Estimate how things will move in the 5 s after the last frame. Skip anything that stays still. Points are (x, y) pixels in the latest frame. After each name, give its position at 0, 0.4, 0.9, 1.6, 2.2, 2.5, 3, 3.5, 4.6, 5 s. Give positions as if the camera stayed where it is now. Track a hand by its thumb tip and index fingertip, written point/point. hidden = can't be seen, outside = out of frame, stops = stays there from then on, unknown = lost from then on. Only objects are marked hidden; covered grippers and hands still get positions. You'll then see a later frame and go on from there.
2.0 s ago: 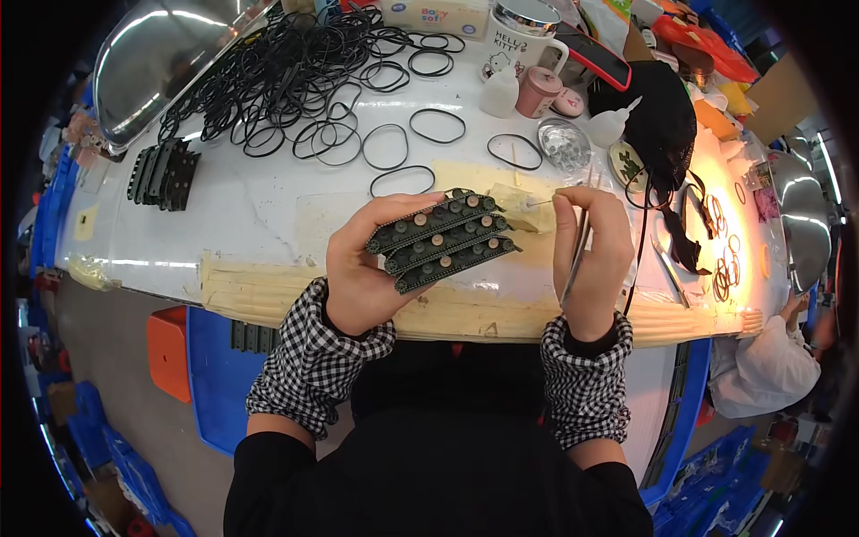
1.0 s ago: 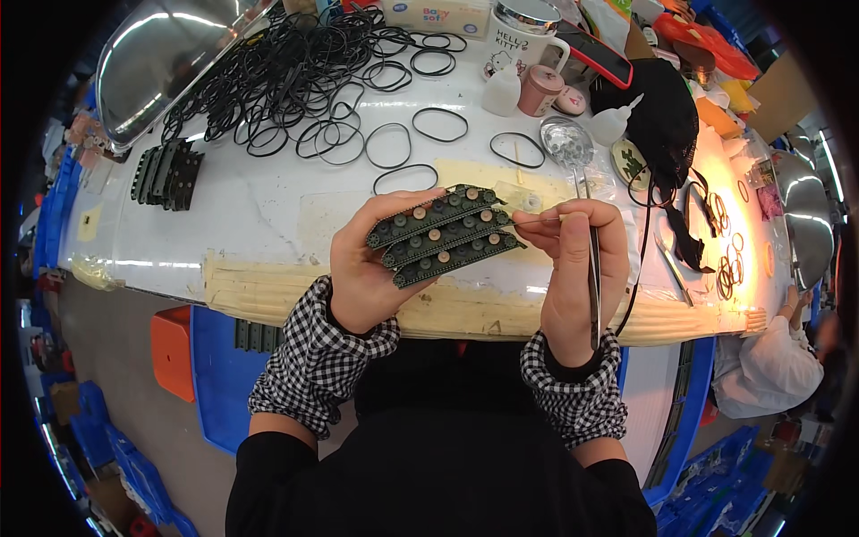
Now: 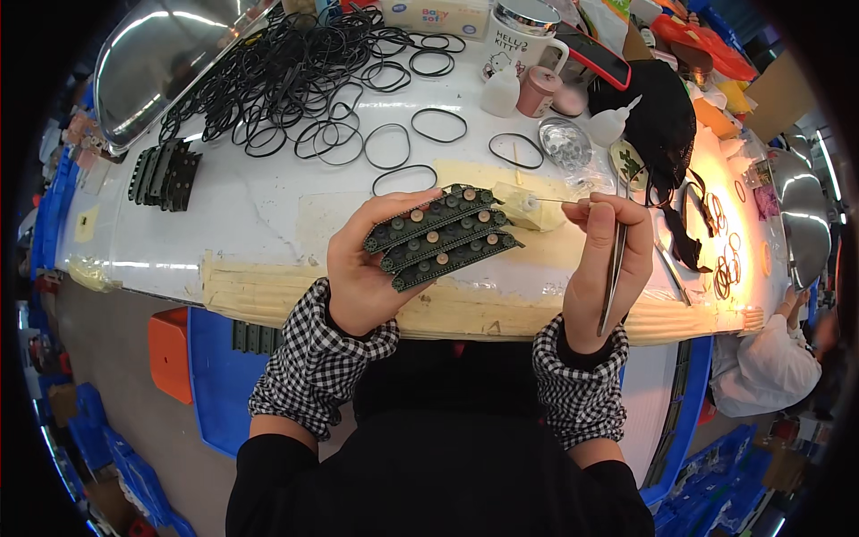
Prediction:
metal tweezers: (616, 263) (594, 255) (576, 245) (586, 270) (573, 243) (588, 259) (554, 249) (577, 242) (567, 257) (569, 245)
thin needle applicator: (564, 201) (565, 199) (539, 205) (526, 223) (541, 204) (528, 211) (492, 202) (543, 199) (508, 214) (536, 206)
right hand: (596, 203)/(591, 202) (577, 203)/(588, 205) (559, 203)/(565, 202) (556, 221)/(551, 218) (563, 199)/(572, 199) (549, 207)/(551, 197) (508, 202)/(513, 194) (562, 196)/(571, 196) (532, 207)/(533, 199) (558, 202)/(566, 202)

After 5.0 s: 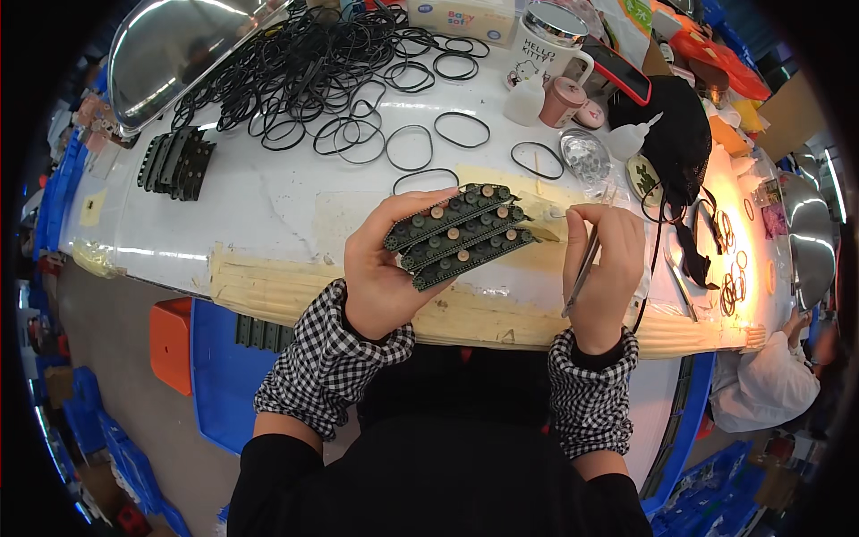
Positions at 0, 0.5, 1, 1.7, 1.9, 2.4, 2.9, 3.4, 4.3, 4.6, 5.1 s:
metal tweezers: (588, 258) (581, 276) (614, 273) (581, 272) (557, 264) (546, 264) (593, 254) (564, 278) (612, 260) (610, 271) (552, 274)
thin needle applicator: (558, 217) (525, 228) (560, 227) (520, 216) (493, 216) (480, 217) (566, 215) (508, 237) (579, 205) (578, 211) (495, 245)
left hand: (463, 262)/(447, 195) (465, 263)/(450, 193) (466, 262)/(449, 193) (473, 269)/(456, 204) (475, 270)/(462, 205) (471, 270)/(461, 204) (474, 266)/(456, 195) (476, 268)/(455, 198) (464, 254)/(441, 187) (464, 254)/(442, 188) (469, 258)/(449, 191)
right hand: (580, 215)/(588, 215) (544, 236)/(545, 225) (591, 225)/(590, 217) (541, 216)/(542, 208) (513, 215)/(514, 207) (499, 213)/(504, 206) (583, 211)/(589, 214) (522, 233)/(523, 225) (602, 208)/(608, 208) (598, 216)/(605, 220) (507, 241)/(513, 234)

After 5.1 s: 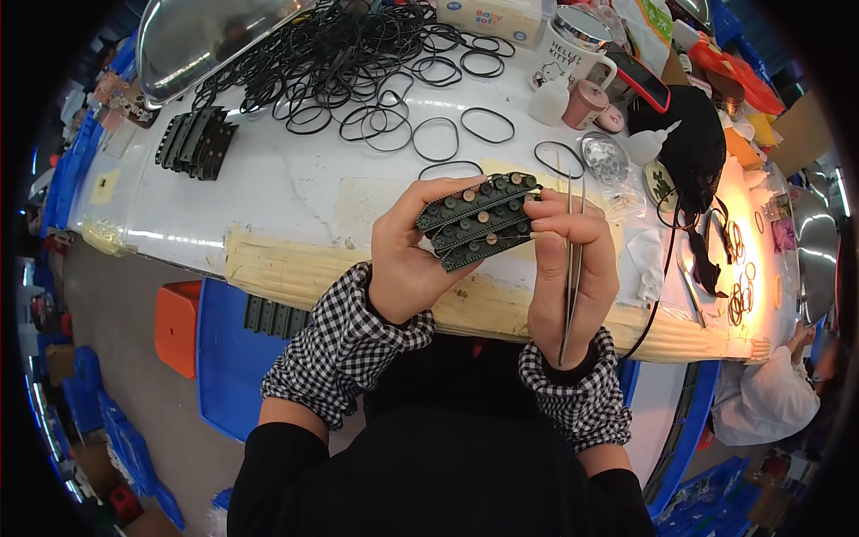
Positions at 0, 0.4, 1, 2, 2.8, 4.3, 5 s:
stack of green toy tank chassis: (483, 220) (482, 220) (493, 226) (498, 231) (491, 226) (487, 217) (487, 218)
metal tweezers: (574, 266) (585, 269) (651, 279) (629, 269) (566, 272) (572, 286) (574, 287)
thin needle applicator: (521, 235) (534, 236) (602, 224) (581, 208) (512, 230) (518, 252) (522, 253)
left hand: (492, 248)/(477, 180) (492, 246)/(476, 180) (495, 253)/(488, 187) (500, 257)/(491, 193) (496, 252)/(485, 186) (497, 244)/(478, 182) (497, 245)/(477, 182)
right hand: (532, 231)/(539, 225) (557, 231)/(557, 223) (627, 229)/(632, 221) (618, 210)/(605, 201) (522, 227)/(533, 217) (527, 249)/(537, 240) (540, 247)/(547, 239)

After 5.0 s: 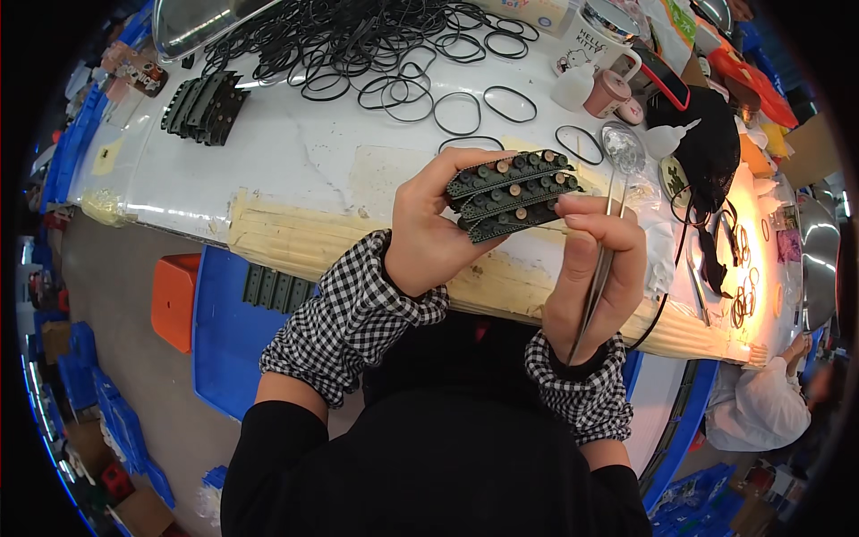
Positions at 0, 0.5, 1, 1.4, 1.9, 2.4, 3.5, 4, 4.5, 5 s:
stack of green toy tank chassis: (513, 193) (512, 189) (518, 212) (515, 214) (507, 183) (510, 185) (518, 193) (504, 177) stops
metal tweezers: (601, 268) (630, 238) (590, 244) (578, 235) (677, 244) (651, 266) (626, 261) (654, 250) (579, 253) (569, 249)
thin needle applicator: (550, 230) (606, 198) (527, 196) (515, 196) (640, 185) (604, 212) (577, 209) (618, 193) (523, 226) (513, 224)
left hand: (520, 222)/(506, 157) (518, 220)/(504, 154) (526, 237)/(523, 173) (525, 236)/(518, 170) (511, 215)/(496, 147) (514, 216)/(499, 152) (520, 222)/(509, 157) (510, 208)/(488, 141) (517, 214)/(496, 145) (515, 214)/(495, 145)
right hand: (569, 225)/(576, 217) (628, 197)/(634, 199) (539, 193)/(547, 184) (523, 192)/(534, 184) (667, 189)/(665, 190) (630, 214)/(630, 206) (600, 207)/(598, 198) (639, 201)/(646, 203) (526, 221)/(541, 216) (513, 223)/(533, 217)

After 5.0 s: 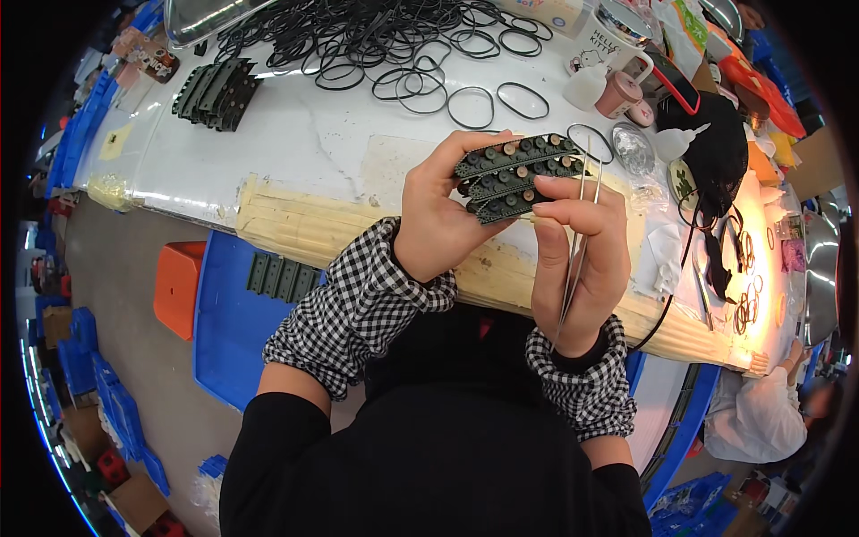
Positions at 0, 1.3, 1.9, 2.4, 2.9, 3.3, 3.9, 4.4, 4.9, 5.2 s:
stack of green toy tank chassis: (519, 176) (519, 182) (567, 206) (551, 188) (539, 231) (545, 227) (516, 163) (513, 175) (521, 191) (521, 191)
metal tweezers: (578, 243) (648, 247) (619, 271) (600, 271) (618, 267) (621, 271) (677, 253) (624, 222) (668, 251) (669, 244)
thin needle applicator: (523, 217) (606, 182) (606, 182) (606, 182) (606, 182) (606, 182) (606, 182) (602, 177) (635, 183) (640, 184)
left hand: (525, 208)/(508, 139) (520, 214)/(514, 142) (561, 252)/(608, 124) (542, 238)/(548, 145) (508, 244)/(576, 181) (518, 274)/(530, 160) (507, 195)/(505, 116) (498, 195)/(505, 130) (496, 212)/(518, 152) (495, 212)/(518, 153)
right hand: (524, 215)/(544, 210) (605, 217)/(643, 179) (558, 250)/(603, 174) (534, 258)/(598, 172) (567, 266)/(596, 198) (556, 273)/(591, 209) (632, 211)/(664, 178) (607, 188)/(619, 184) (656, 189)/(652, 187) (659, 187)/(655, 187)

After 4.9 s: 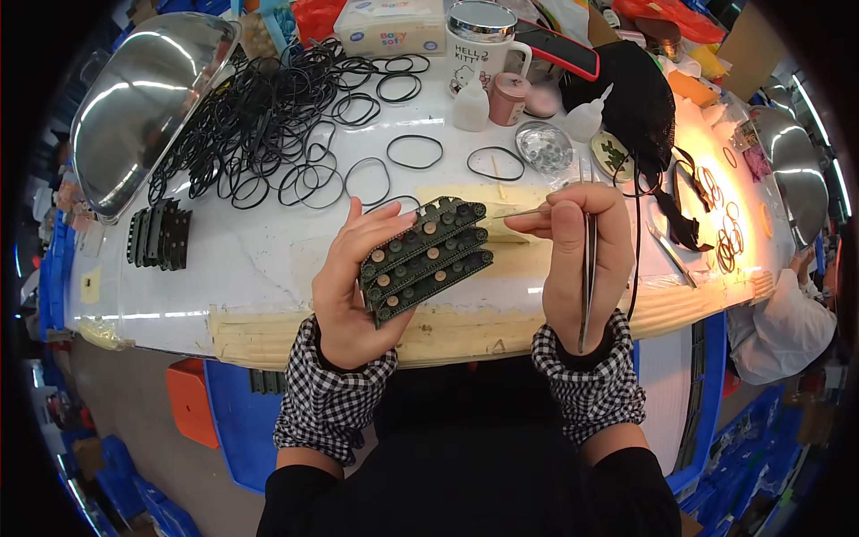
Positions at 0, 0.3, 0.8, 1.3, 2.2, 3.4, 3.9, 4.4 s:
stack of green toy tank chassis: (424, 258) (424, 258) (421, 253) (424, 256) (436, 256) (439, 267) (437, 260) hidden
metal tweezers: (589, 263) (594, 249) (574, 249) (565, 260) (574, 270) (565, 292) (601, 267) (596, 266)
thin needle applicator: (523, 212) (538, 203) (537, 202) (526, 212) (526, 212) (526, 212) (526, 212) (544, 210)
left hand: (412, 283)/(403, 226) (411, 283)/(403, 228) (403, 278)/(397, 223) (407, 280)/(401, 227) (428, 277)/(429, 235) (438, 284)/(430, 248) (426, 279)/(425, 231) unknown
right hand: (554, 204)/(551, 200) (562, 194)/(560, 193) (547, 196)/(558, 194) (530, 241)/(553, 197) (515, 248)/(525, 233) (514, 258)/(519, 245) (573, 210)/(569, 197) (565, 208)/(570, 206)

